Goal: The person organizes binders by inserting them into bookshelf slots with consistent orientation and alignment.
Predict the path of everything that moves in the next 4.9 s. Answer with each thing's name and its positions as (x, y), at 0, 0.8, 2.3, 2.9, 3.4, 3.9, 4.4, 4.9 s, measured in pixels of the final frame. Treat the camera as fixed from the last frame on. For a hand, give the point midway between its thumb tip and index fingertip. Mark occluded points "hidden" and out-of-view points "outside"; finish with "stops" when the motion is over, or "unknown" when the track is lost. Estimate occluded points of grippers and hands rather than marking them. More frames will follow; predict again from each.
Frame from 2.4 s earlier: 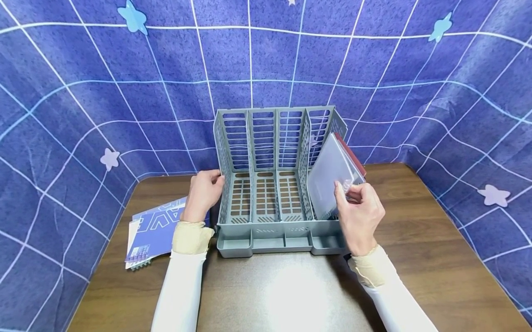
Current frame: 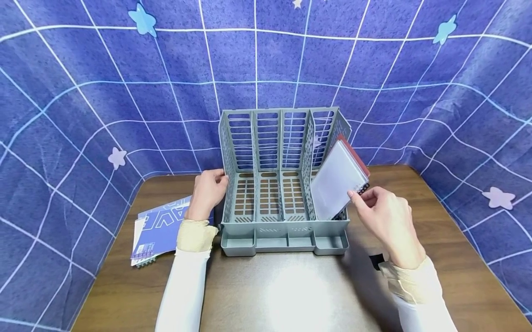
purple notebook with purple rings: (164, 229) (164, 229) (164, 229) (171, 228) (171, 227) (171, 225) (171, 221) (172, 215)
left hand: (223, 174) (218, 168) (187, 229) (195, 238) (193, 233) (186, 237) (179, 227) (164, 217)
right hand: (350, 197) (345, 213) (325, 239) stops

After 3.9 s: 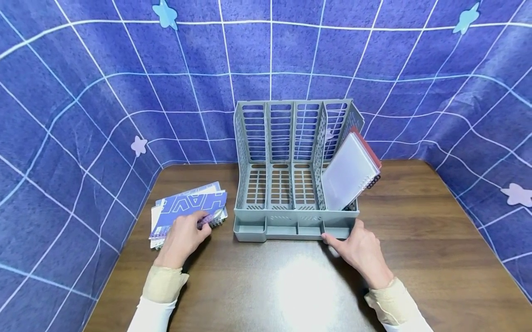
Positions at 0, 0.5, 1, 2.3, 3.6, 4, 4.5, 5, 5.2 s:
purple notebook with purple rings: (188, 208) (188, 204) (189, 198) (193, 184) (270, 151) (301, 153) (316, 158) (322, 158) (322, 158)
left hand: (201, 222) (195, 212) (181, 202) (154, 174) (221, 158) (253, 155) (274, 154) (290, 152) (293, 151)

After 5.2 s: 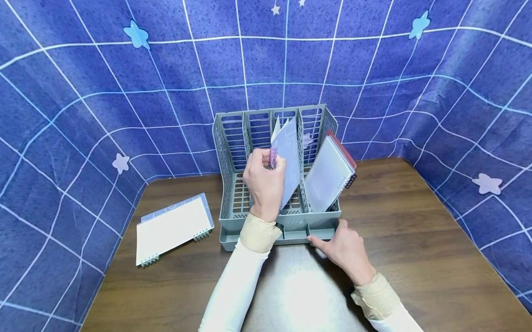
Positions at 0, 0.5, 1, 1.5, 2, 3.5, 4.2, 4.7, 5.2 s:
purple notebook with purple rings: (287, 161) (287, 157) (290, 157) (286, 154) (291, 150) (307, 167) stops
left hand: (268, 156) (271, 157) (274, 155) (270, 155) (279, 156) (308, 182) (309, 183) (304, 181) (303, 177)

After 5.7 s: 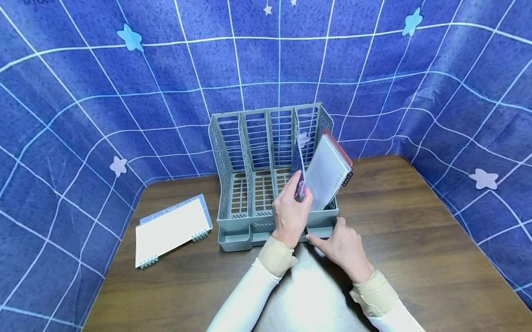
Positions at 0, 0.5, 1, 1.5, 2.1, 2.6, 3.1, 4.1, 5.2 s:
purple notebook with purple rings: (302, 168) (297, 169) (294, 171) (285, 173) (286, 169) (295, 168) (301, 169) (298, 174) (298, 174)
left hand: (299, 179) (293, 178) (286, 177) (271, 171) (277, 171) (291, 173) (297, 175) (267, 163) (188, 213)

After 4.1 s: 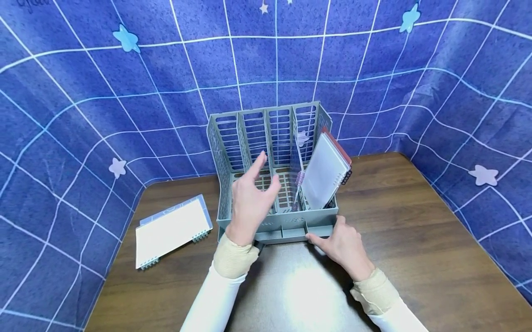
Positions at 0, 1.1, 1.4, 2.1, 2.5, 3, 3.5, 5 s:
blue notebook with bold cream lettering and teal rings: (171, 232) (171, 232) (171, 232) (167, 230) (165, 229) (161, 224) (156, 205) (181, 177)
left hand: (265, 163) (188, 214) (194, 225) (192, 230) (190, 232) (181, 224) (150, 206) (145, 190)

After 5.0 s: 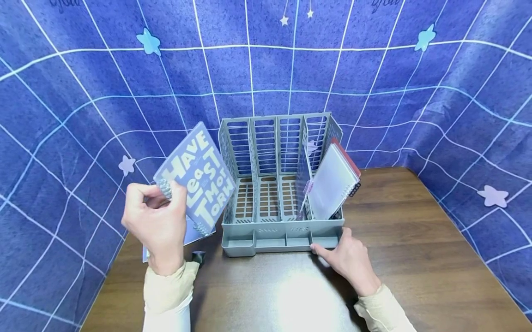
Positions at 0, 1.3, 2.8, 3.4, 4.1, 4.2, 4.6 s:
blue notebook with bold cream lettering and teal rings: (198, 179) (275, 161) (297, 169) (300, 174) (305, 176) stops
left hand: (159, 189) (251, 171) (291, 174) (296, 181) (305, 193) stops

